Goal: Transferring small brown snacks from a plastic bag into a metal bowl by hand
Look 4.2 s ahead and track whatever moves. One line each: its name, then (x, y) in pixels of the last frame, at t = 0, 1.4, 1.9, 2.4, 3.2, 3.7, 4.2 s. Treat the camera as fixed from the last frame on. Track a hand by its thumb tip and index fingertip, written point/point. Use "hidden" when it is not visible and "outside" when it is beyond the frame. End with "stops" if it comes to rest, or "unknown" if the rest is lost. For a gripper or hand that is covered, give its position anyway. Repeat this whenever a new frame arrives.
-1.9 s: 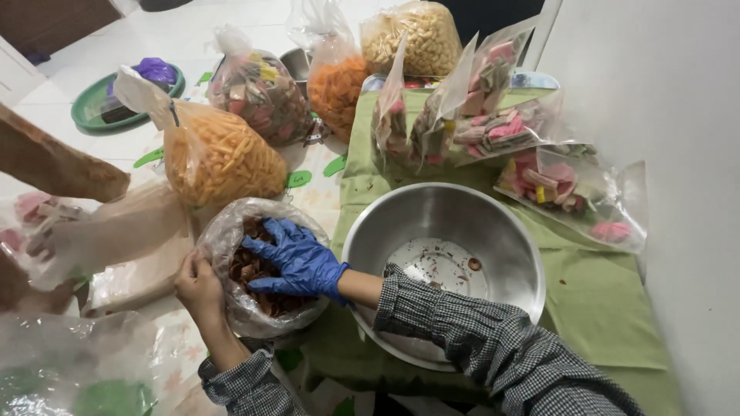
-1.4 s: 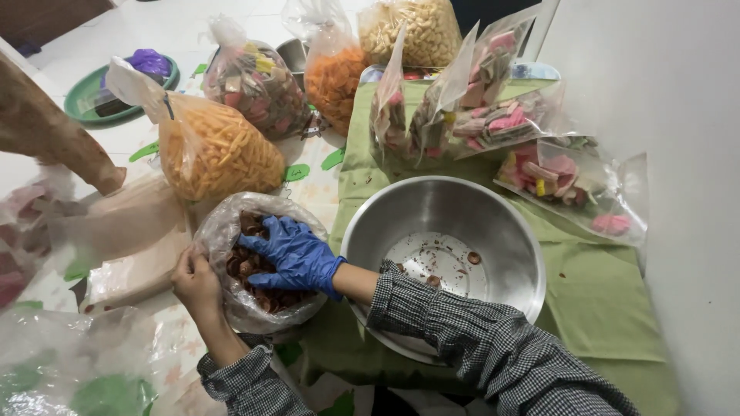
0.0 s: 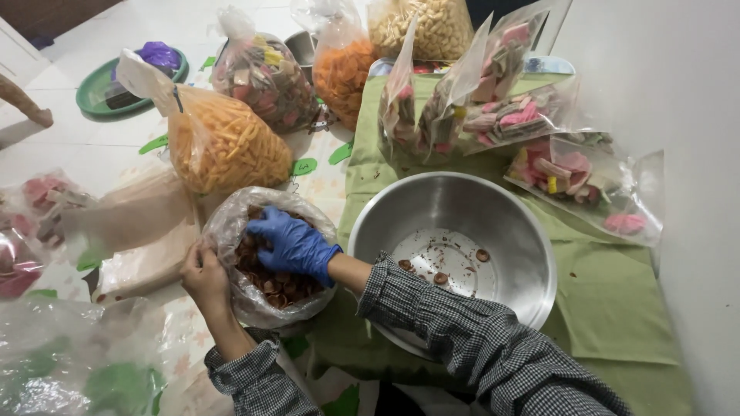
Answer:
handful of brown snacks: (261, 242) (423, 277) hidden hidden hidden hidden hidden
handful of brown snacks: hidden hidden hidden hidden hidden (265, 235) (274, 219)
right hand: (258, 252)/(245, 230) (438, 284)/(407, 271) (307, 263)/(293, 244) (278, 267)/(263, 226) (276, 284)/(251, 245) (268, 248)/(257, 229) (267, 231)/(257, 217)

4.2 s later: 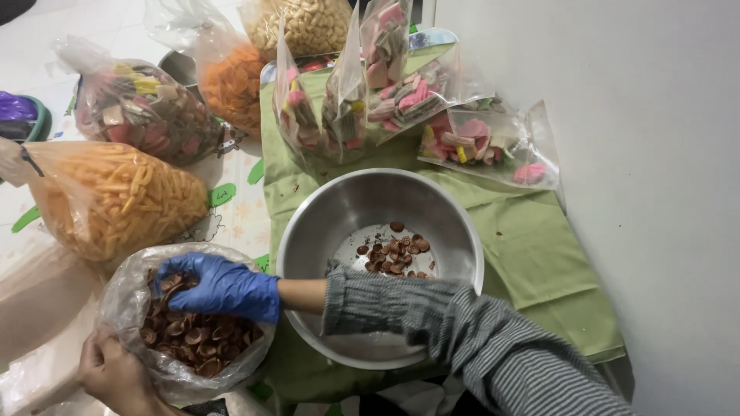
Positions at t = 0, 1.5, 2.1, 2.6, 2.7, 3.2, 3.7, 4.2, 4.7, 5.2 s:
clear plastic bag of brown snacks: (185, 322) (200, 323) (198, 316) (206, 322) (206, 319) (200, 320) stops
handful of brown snacks: (176, 285) (349, 275) hidden hidden hidden hidden hidden hidden hidden hidden
left hand: (103, 327)/(111, 322) (108, 329)/(116, 326) (100, 335)/(112, 329) (115, 333)/(118, 331) (108, 331)/(124, 335) (160, 314)/(128, 309) (125, 323)/(146, 329) stops
right hand: (170, 302)/(153, 289) (350, 287)/(335, 283) (224, 305)/(214, 298) (178, 357)/(154, 307) (187, 355)/(154, 308) (185, 358)/(153, 301) (186, 378)/(140, 337) (189, 359)/(155, 323) (190, 335)/(167, 306) (173, 323)/(143, 298)

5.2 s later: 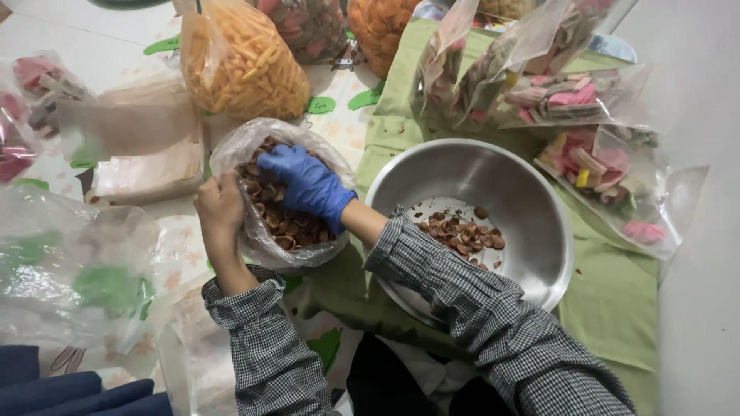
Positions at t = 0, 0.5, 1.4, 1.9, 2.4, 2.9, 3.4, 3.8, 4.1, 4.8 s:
handful of brown snacks: (271, 177) (294, 129) hidden hidden hidden hidden hidden hidden hidden hidden
handful of brown snacks: hidden hidden hidden hidden hidden hidden hidden (280, 178) (284, 176) (431, 199)
left hand: (230, 169)/(235, 185) (231, 169)/(233, 182) (223, 178)/(222, 192) (226, 180)/(226, 191) (224, 178)/(222, 194) (227, 178)/(222, 189) (225, 177)/(221, 188) (227, 176)/(229, 192) (227, 176)/(224, 190) (225, 176)/(222, 186)
right hand: (259, 189)/(248, 155) (280, 140)/(278, 123) (373, 219)/(360, 209) (297, 208)/(285, 188) (290, 241)/(278, 177) (293, 211)/(268, 187) (273, 219)/(266, 191) (281, 197)/(273, 194) (280, 196)/(270, 184) (430, 217)/(419, 200)

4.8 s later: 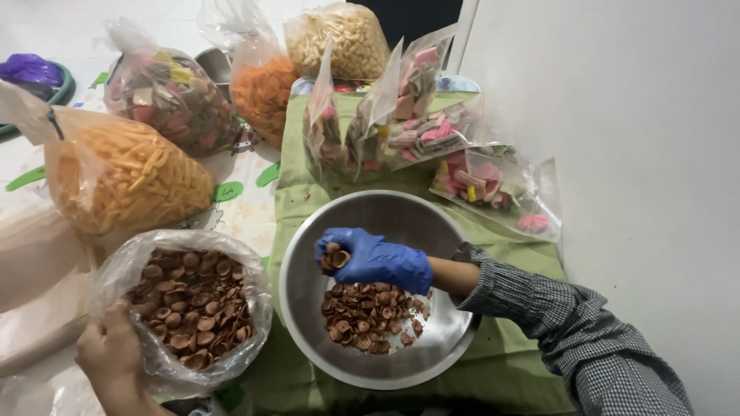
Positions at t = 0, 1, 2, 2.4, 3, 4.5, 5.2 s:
handful of brown snacks: (334, 258) (340, 284) hidden hidden hidden hidden hidden
right hand: (338, 275)/(324, 262) (344, 297)/(319, 293) (169, 345)/(137, 291) (163, 338)/(132, 294) (187, 349)/(148, 307) (178, 346)/(148, 315) (159, 296)/(179, 295)

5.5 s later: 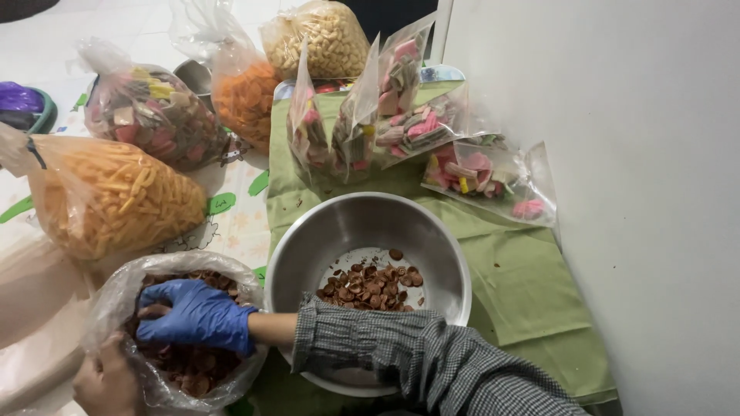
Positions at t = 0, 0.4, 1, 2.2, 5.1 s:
handful of brown snacks: (154, 311) (249, 285) (317, 277) hidden hidden
left hand: (113, 330)/(113, 350) (112, 333)/(116, 356) (108, 334)/(114, 351) (103, 340)/(87, 322) unknown
right hand: (141, 327)/(150, 329) (239, 311)/(227, 277) (317, 289)/(314, 286) (204, 403)/(176, 380) (192, 370)/(160, 362)

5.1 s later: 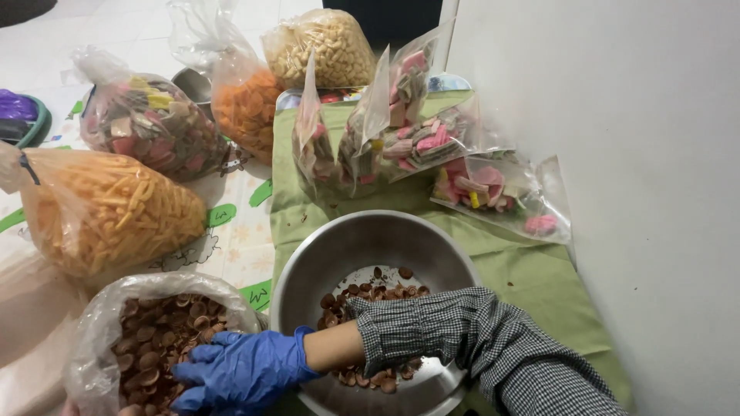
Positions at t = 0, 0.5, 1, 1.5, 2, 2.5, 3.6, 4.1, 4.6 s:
clear plastic bag of brown snacks: hidden (168, 361) (168, 350) (181, 354) (189, 361) (179, 358) (159, 363) (170, 363) (156, 372)
right hand: (210, 415)/(175, 406) (217, 313)/(197, 277) (224, 273)/(229, 284) (183, 277)/(194, 240) (165, 278)/(164, 275) (192, 278)/(166, 268) (227, 287)/(228, 288) (238, 316)/(217, 309) (237, 340)/(229, 333)

